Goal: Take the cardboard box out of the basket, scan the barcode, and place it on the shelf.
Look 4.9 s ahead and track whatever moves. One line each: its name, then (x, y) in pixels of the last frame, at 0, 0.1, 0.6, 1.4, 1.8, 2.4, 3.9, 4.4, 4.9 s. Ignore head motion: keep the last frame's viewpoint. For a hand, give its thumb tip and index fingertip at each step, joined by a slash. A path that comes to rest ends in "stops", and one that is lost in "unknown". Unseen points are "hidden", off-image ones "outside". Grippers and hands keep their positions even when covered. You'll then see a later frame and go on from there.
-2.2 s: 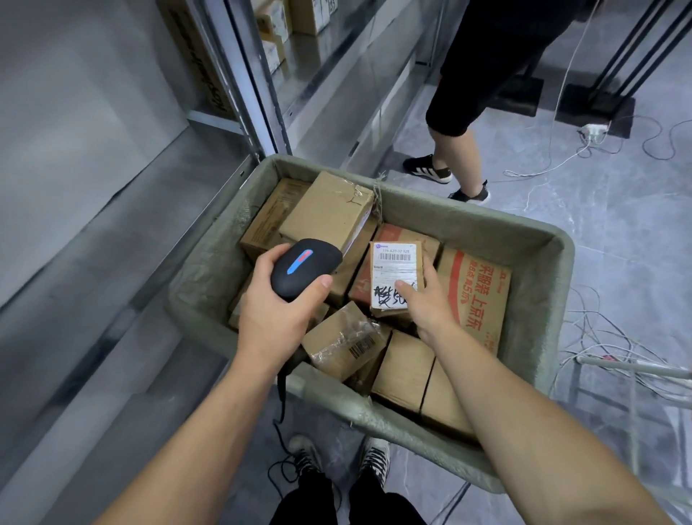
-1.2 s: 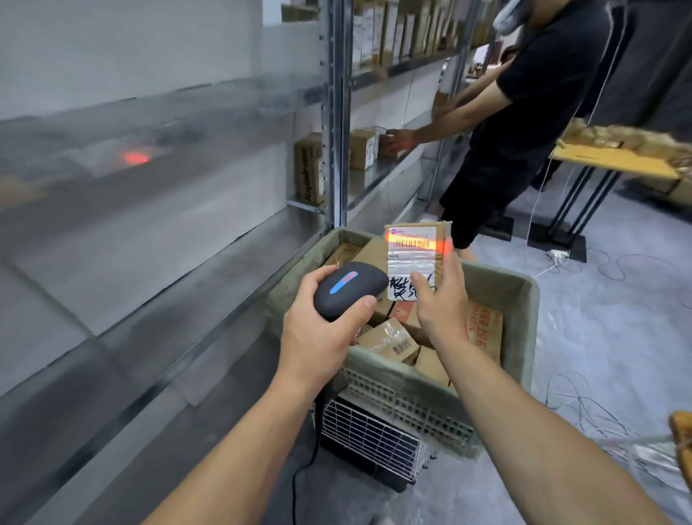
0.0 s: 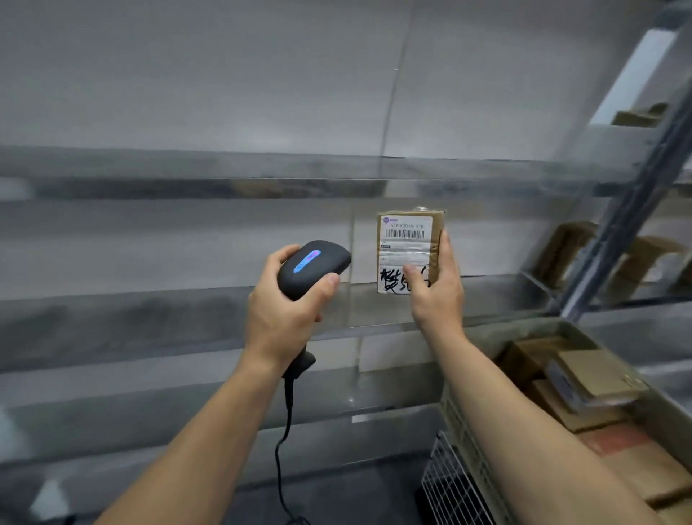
black corded barcode scanner: (313, 268) (276, 267) outside outside outside outside outside outside (208, 242)
small cardboard box with purple-logo label: (410, 252) (378, 242) (179, 190) outside outside outside outside outside hidden
left hand: (334, 277)/(308, 249) (299, 275)/(271, 249) (26, 245)/outside outside outside outside outside outside (214, 258)/(217, 221)
right hand: (407, 262)/(443, 230) (376, 254)/(411, 219) (179, 206)/(217, 162) outside outside outside outside (116, 162)/(144, 139) (319, 285)/(355, 261)

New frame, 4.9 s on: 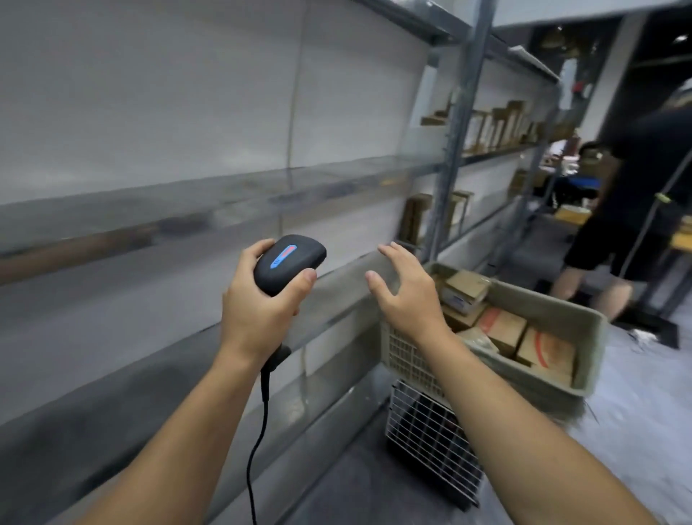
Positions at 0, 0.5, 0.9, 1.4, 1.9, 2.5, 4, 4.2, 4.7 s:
black corded barcode scanner: (289, 263) (414, 268) (440, 258) (448, 255) (437, 248) (426, 248) (437, 245) stops
tall cardboard box with handwritten white label: (465, 290) (465, 290) (465, 290) (465, 290) (465, 288) (472, 298) (469, 297) (469, 299) (467, 311)
left hand: (311, 273)/(284, 243) (429, 276)/(411, 256) (451, 264)/(439, 250) (459, 261)/(447, 250) (447, 252)/(435, 243) (434, 247)/(423, 246) (446, 245)/(435, 242) stops
right hand: (369, 271)/(379, 245) (463, 291)/(473, 276) (476, 284)/(488, 276) (478, 276)/(489, 271) (455, 273)/(470, 271) (450, 280)/(472, 277) (470, 283)/(486, 275) (472, 282)/(486, 278) (468, 294)/(482, 292)

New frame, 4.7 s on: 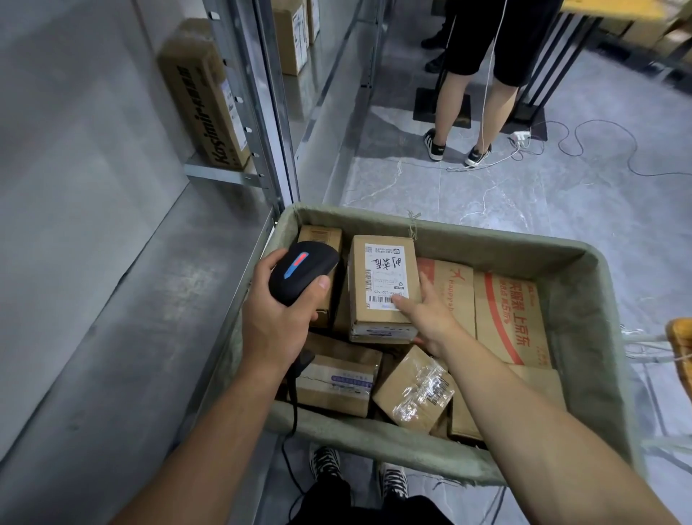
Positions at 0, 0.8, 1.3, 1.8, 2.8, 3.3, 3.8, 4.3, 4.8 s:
black corded barcode scanner: (302, 271) (342, 350) outside hidden hidden hidden hidden hidden hidden
tall cardboard box with handwritten white label: (384, 287) (390, 246) (334, 334) outside hidden hidden hidden hidden hidden
left hand: (322, 280)/(292, 249) (389, 365)/(312, 312) outside/(274, 518) unknown
right hand: (390, 301)/(409, 272) (403, 270)/(424, 202) (370, 306)/(331, 196) outside/(248, 412) unknown

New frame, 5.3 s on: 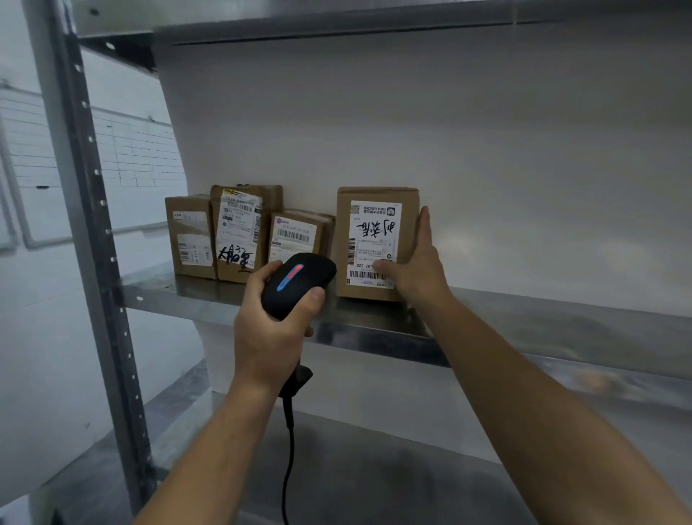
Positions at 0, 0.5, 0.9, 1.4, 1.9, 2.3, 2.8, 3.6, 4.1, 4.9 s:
black corded barcode scanner: (296, 285) (270, 279) (279, 282) (368, 302) outside outside outside outside outside outside
tall cardboard box with handwritten white label: (376, 242) (342, 241) (334, 241) (342, 244) hidden hidden hidden hidden hidden hidden
left hand: (318, 292)/(284, 263) (285, 287)/(264, 260) (291, 292)/(277, 265) (382, 312)/(367, 279) outside outside outside outside unknown
right hand: (375, 267)/(426, 208) (352, 267)/(401, 215) (356, 268)/(409, 223) (462, 285)/(486, 263) outside unknown

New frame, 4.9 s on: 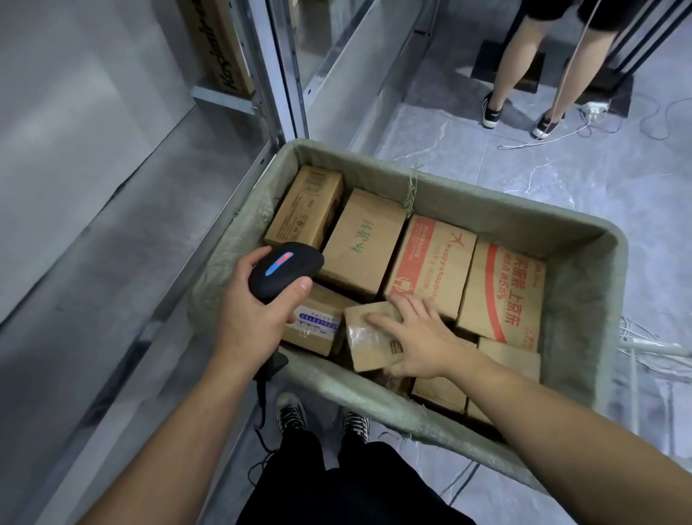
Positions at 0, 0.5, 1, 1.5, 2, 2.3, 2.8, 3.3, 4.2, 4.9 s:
black corded barcode scanner: (284, 271) (299, 261) (308, 252) (307, 254) (289, 256) (247, 286) (63, 505) outside hidden hidden
small square cardboard box with clear tape: (374, 336) (410, 295) (430, 281) (440, 281) (411, 271) (366, 251) (263, 271) (231, 379) (326, 469) outside
left hand: (308, 279)/(276, 249) (320, 269)/(291, 236) (330, 264)/(298, 228) (330, 261)/(299, 231) (317, 268)/(280, 229) (285, 304)/(242, 256) outside/(70, 439) outside unknown
right hand: (383, 368)/(366, 310) (408, 295)/(428, 266) (421, 272)/(442, 241) (426, 288)/(448, 248) (421, 277)/(436, 230) (380, 256)/(383, 201) (301, 260)/(279, 177) (284, 350)/(251, 247) (364, 420)/(321, 317) (297, 522)/(221, 428)

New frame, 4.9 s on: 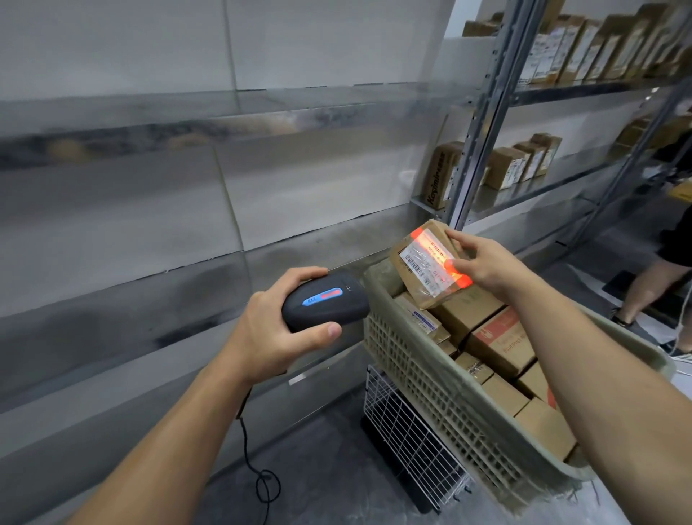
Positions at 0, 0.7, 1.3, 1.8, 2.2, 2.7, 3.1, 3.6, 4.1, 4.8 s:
black corded barcode scanner: (325, 303) (130, 328) outside outside outside outside outside outside outside outside
small square cardboard box with clear tape: (430, 263) (313, 272) (21, 234) outside outside outside outside outside outside hidden
left hand: (338, 332)/(331, 274) (131, 365)/(152, 288) outside outside outside outside outside outside outside outside
right hand: (445, 265)/(441, 228) (347, 270)/(352, 225) (162, 239)/(182, 185) outside outside outside outside outside outside (142, 149)/(170, 121)

